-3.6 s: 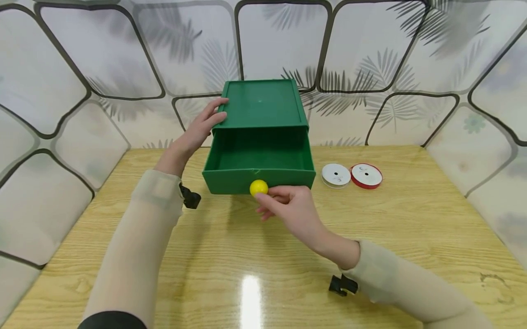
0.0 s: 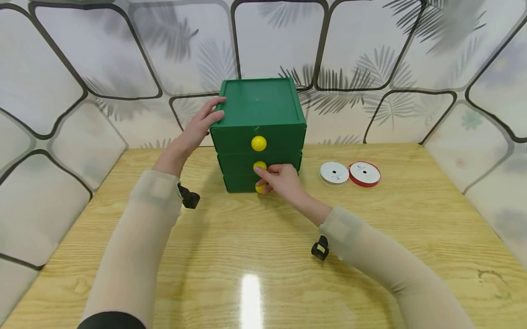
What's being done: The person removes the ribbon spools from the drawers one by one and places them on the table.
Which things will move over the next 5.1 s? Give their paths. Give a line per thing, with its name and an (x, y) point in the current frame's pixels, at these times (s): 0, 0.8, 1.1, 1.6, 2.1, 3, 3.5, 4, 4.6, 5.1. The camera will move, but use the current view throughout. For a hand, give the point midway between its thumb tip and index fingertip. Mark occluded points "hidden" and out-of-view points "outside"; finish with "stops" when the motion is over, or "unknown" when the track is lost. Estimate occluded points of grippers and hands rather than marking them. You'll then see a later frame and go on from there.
green drawer with yellow knob: (259, 165) (260, 167) (260, 170) (260, 179) (260, 188) (259, 205) stops
right hand: (256, 175) (256, 177) (256, 181) (256, 190) (256, 200) (255, 219) (258, 220) (282, 222) (305, 185) (269, 175)

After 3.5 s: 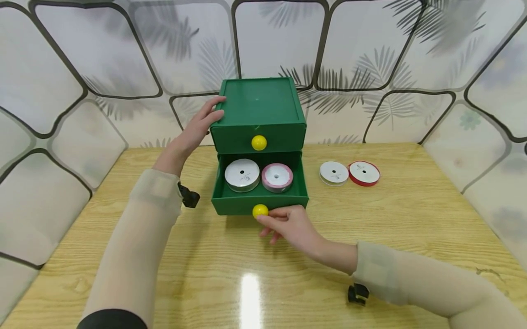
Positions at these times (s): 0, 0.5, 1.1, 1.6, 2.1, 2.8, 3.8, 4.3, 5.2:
white spool of pale gold ribbon: (242, 174) (242, 174) (242, 174) (242, 174) (242, 174) (236, 177) (239, 181) (241, 179) (258, 176)
right hand: (259, 219) (282, 221) (305, 185) (269, 175) (247, 177) (241, 178) (238, 180) (239, 177) (253, 175)

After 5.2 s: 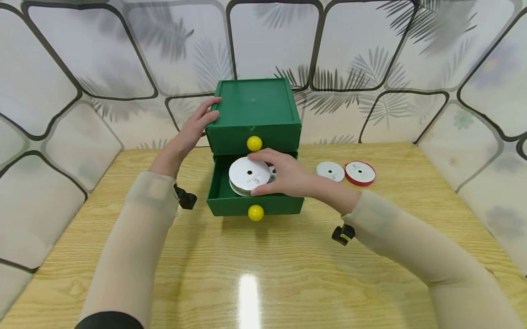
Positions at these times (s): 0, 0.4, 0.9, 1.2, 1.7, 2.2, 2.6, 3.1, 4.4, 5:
white spool of pale gold ribbon: (249, 175) (267, 170) (291, 165) (309, 165) (341, 163) (363, 162) (376, 163) (387, 164) (390, 169) (388, 170)
right hand: (249, 176) (267, 171) (292, 166) (309, 166) (341, 164) (362, 162) (374, 164) (384, 165) (388, 169) (387, 159)

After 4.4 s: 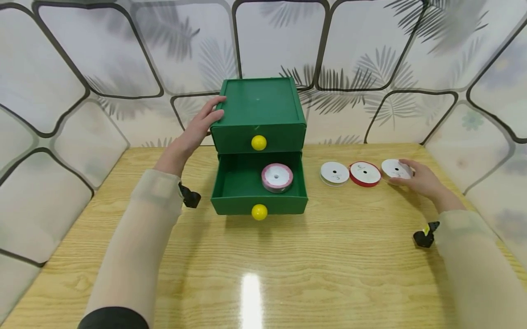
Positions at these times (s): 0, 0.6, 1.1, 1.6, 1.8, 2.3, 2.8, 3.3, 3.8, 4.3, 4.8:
pink ribbon spool: (277, 177) (277, 177) (277, 177) (277, 177) (277, 177) (277, 177) (277, 177) (273, 178) (264, 181) stops
right hand: (394, 170) (393, 160) (359, 158) (322, 162) (309, 163) (285, 171) (273, 180) (269, 183) (260, 186) stops

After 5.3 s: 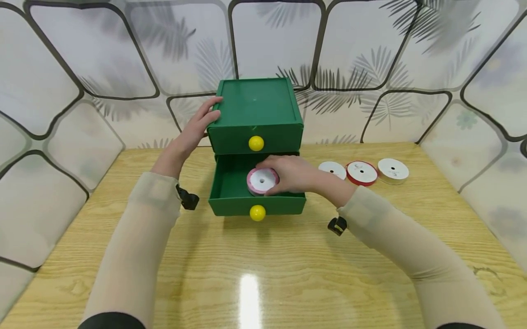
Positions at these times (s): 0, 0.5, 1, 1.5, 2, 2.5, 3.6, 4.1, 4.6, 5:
pink ribbon spool: (263, 181) (270, 176) (291, 165) (327, 166) (343, 185) (343, 197) stops
right hand: (260, 183) (266, 177) (290, 167) (324, 168) (341, 187) (341, 197) stops

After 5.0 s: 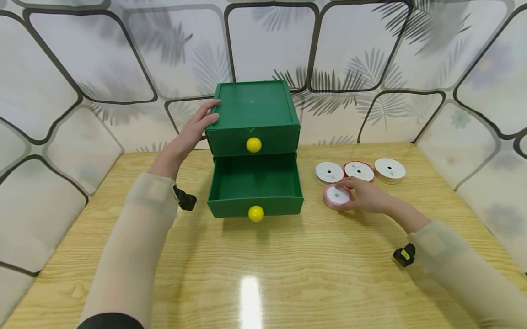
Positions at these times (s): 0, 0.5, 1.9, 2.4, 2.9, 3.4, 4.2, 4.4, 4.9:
green drawer with yellow knob: (256, 208) (256, 208) (255, 207) (255, 203) (255, 187) (255, 173) (255, 166) stops
right hand: (336, 197) (337, 196) (253, 223) (251, 216) (253, 200) (253, 185) (254, 179) (256, 186) (258, 196)

